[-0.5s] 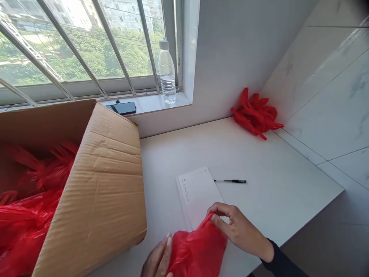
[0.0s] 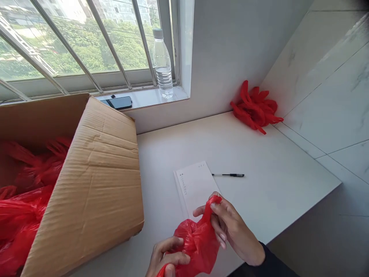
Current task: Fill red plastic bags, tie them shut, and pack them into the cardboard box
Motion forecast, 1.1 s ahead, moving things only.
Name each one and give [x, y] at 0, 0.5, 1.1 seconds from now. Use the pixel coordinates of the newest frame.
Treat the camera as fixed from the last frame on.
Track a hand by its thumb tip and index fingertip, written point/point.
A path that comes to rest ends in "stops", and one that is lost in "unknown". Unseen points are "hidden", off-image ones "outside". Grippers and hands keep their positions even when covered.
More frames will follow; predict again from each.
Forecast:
red plastic bag: [196, 245] [200, 233] [192, 248]
right hand: [212, 201]/[212, 214] [217, 202]/[212, 207] [211, 239]/[205, 233]

